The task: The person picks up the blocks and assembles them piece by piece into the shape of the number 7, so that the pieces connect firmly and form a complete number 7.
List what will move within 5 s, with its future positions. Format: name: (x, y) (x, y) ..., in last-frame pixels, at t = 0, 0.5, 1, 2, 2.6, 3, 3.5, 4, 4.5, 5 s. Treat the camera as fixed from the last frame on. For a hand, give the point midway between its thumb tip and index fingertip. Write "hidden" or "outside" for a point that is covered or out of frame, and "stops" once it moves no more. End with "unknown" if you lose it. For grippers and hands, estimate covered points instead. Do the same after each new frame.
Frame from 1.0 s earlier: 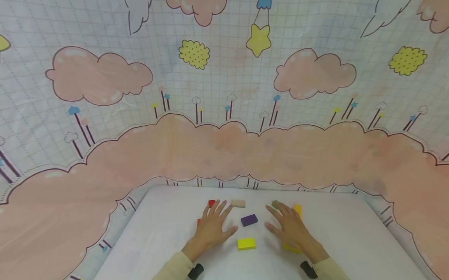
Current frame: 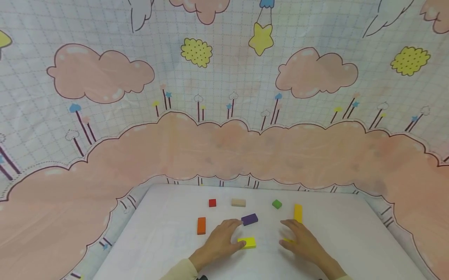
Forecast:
yellow rectangular block: (247, 243) (247, 243) (247, 243) (247, 241) (247, 241) (243, 243) (240, 245) (239, 247) stops
left hand: (240, 232) (244, 238) (246, 241) (244, 243) (243, 242) (239, 245) (236, 247) (235, 249) (234, 248) (232, 246)
right hand: (275, 232) (281, 237) (287, 240) (289, 245) (289, 245) (289, 245) (288, 245) (287, 244) (287, 240) (281, 236)

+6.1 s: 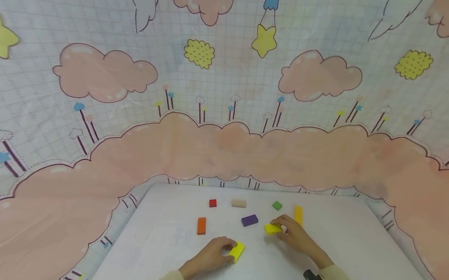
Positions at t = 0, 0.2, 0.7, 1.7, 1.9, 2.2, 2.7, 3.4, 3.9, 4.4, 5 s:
yellow rectangular block: (273, 229) (268, 228) (265, 228) (257, 234) (255, 236) (253, 237) (250, 239) stops
right hand: (267, 228) (263, 227) (259, 227) (251, 233) (250, 235) (248, 237) (246, 239) (244, 239) (246, 235) (249, 238) (248, 239)

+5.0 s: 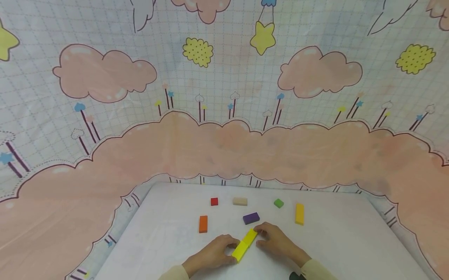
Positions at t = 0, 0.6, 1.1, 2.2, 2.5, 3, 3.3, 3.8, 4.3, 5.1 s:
yellow rectangular block: (240, 251) (246, 254) stops
left hand: (235, 253) (242, 254) (245, 254) (246, 249) stops
right hand: (250, 237) (252, 238) (253, 238) (252, 240) (252, 240) (254, 236) (258, 229) (261, 215) (257, 211) (249, 214)

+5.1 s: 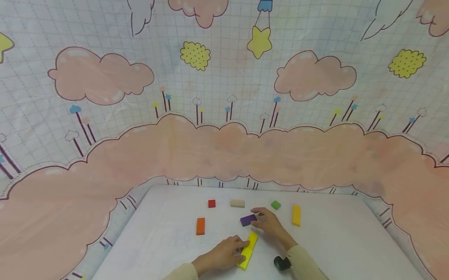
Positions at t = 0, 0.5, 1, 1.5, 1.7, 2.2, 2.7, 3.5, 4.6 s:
purple rectangular block: (248, 220) (249, 219) (248, 220) (249, 219) (250, 218) (253, 215) (255, 213) (261, 218) (262, 224)
right hand: (246, 216) (244, 218) (244, 218) (244, 219) (245, 218) (247, 214) (250, 213) (256, 217) (257, 224)

